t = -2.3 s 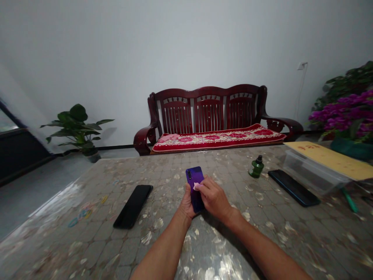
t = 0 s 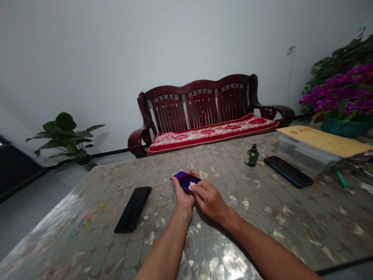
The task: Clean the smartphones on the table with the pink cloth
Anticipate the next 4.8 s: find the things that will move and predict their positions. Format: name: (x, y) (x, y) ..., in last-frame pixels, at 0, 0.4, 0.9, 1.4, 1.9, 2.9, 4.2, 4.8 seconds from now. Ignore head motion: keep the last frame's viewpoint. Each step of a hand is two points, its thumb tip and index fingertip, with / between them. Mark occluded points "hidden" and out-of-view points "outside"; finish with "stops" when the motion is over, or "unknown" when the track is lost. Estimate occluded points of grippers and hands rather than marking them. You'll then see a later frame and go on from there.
purple-backed smartphone: (188, 182) (187, 182) (186, 181) (186, 180) (189, 184) (195, 188) (205, 190) (203, 194)
pink cloth: (192, 186) (193, 186) (195, 186) (199, 184) (196, 189) (202, 184) (204, 166) (205, 170)
left hand: (174, 176)/(187, 172) (173, 175)/(186, 172) (175, 173)/(187, 168) (177, 173)/(191, 166) (184, 173)/(196, 173) (195, 179)/(202, 176) (217, 194)/(216, 182) (217, 196)/(215, 181)
right hand: (197, 189)/(191, 188) (199, 189)/(191, 188) (201, 190)/(193, 189) (205, 189)/(197, 189) (203, 194)/(194, 193) (208, 189)/(198, 186) (210, 169)/(202, 168) (212, 173)/(202, 172)

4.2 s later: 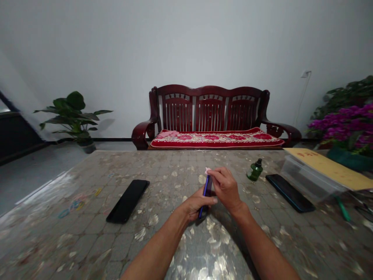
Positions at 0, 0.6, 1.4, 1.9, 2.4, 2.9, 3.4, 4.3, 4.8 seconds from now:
purple-backed smartphone: (205, 196) (203, 199) (203, 191) (195, 186) (189, 182) (190, 183) (188, 183) (197, 186) (198, 189)
pink cloth: (208, 171) (208, 175) (203, 185) (196, 197) (196, 189) (199, 187) (202, 186) (223, 182) (213, 185)
left hand: (217, 202)/(217, 190) (217, 204)/(216, 189) (203, 183)/(208, 186) (190, 176)/(204, 178) (179, 174)/(195, 172) (177, 174)/(193, 171) (179, 172)/(193, 173) (204, 196)/(197, 178) (205, 197)/(195, 178)
right hand: (214, 176)/(206, 173) (215, 180)/(206, 177) (208, 188)/(200, 187) (201, 200)/(193, 201) (203, 197)/(193, 193) (204, 195)/(195, 189) (207, 192)/(199, 188) (221, 176)/(220, 172) (210, 180)/(209, 176)

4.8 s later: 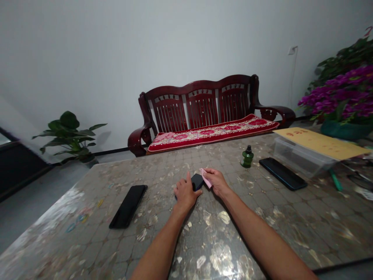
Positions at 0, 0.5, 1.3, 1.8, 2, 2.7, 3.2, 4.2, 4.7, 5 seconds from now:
purple-backed smartphone: (194, 184) (194, 185) (192, 193) (195, 190) stops
pink cloth: (206, 178) (204, 178) (198, 177) (199, 172) (199, 169) (193, 176) (191, 174) (195, 174) stops
left hand: (201, 191)/(190, 175) (200, 194)/(187, 175) (190, 211)/(188, 184) (194, 208)/(190, 185) (192, 207)/(193, 191) (195, 206)/(197, 205) stops
right hand: (202, 174)/(202, 170) (201, 174)/(200, 171) (193, 174)/(193, 173) unknown

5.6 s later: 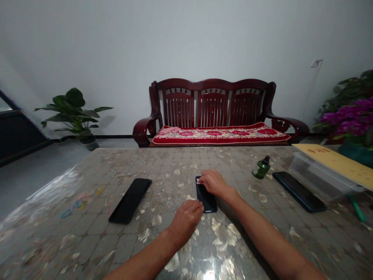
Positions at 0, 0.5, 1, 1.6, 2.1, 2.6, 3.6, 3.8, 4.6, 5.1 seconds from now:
pink cloth: (199, 181) (198, 177) (198, 185) (202, 179) (204, 182) (205, 186) (204, 183) (203, 185) (202, 181) (199, 180)
right hand: (201, 180)/(198, 183) (200, 178)/(198, 181) (200, 183)/(197, 186) (204, 182)/(201, 184) (206, 182)/(203, 184) (206, 186)/(204, 186) (208, 184)/(204, 187) (207, 186)/(203, 188) (205, 183)/(201, 185) (202, 182)/(199, 184)

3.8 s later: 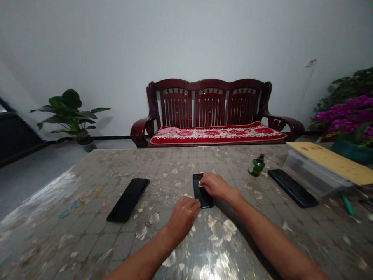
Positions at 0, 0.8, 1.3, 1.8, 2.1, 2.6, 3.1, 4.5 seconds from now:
pink cloth: (200, 184) (199, 180) (196, 179) (195, 185) (199, 179) (199, 184) (201, 189) (225, 181)
left hand: (199, 207)/(201, 207) (199, 206)/(201, 207) (199, 206)/(201, 207) (199, 206)/(200, 207) (199, 206)/(201, 206) (199, 206)/(201, 206) (199, 207)/(201, 206) (191, 183)/(207, 176)
right hand: (204, 185)/(201, 187) (202, 182)/(198, 184) (199, 181)/(196, 183) (198, 184)/(195, 186) (202, 181)/(199, 183) (203, 184)/(199, 186) (204, 187)/(200, 189) (224, 178)/(223, 172)

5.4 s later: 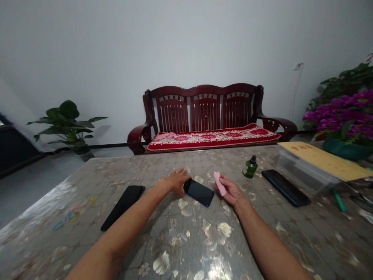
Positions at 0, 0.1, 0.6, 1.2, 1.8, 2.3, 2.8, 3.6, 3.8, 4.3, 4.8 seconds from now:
purple-backed smartphone: (199, 192) (198, 192) (199, 198) stops
pink cloth: (220, 184) (220, 184) (219, 184) (207, 188) (208, 187) (208, 184) (207, 185) (205, 187) (198, 191) (198, 191) (202, 192)
left hand: (180, 195)/(191, 180) (180, 197)/(189, 181) (186, 209)/(186, 193) (186, 213)/(186, 197) (186, 211)/(188, 197) (187, 210)/(189, 196) (186, 210)/(187, 198) (186, 210)/(186, 196) stops
right hand: (218, 180)/(218, 175) (219, 179)/(219, 174) (217, 179)/(217, 176) (211, 190)/(207, 191) (211, 189)/(207, 190) (211, 187)/(206, 187) (209, 187)/(204, 188) (207, 189)/(202, 189) (203, 191)/(197, 192) (204, 193)/(198, 193) (208, 193)/(202, 195)

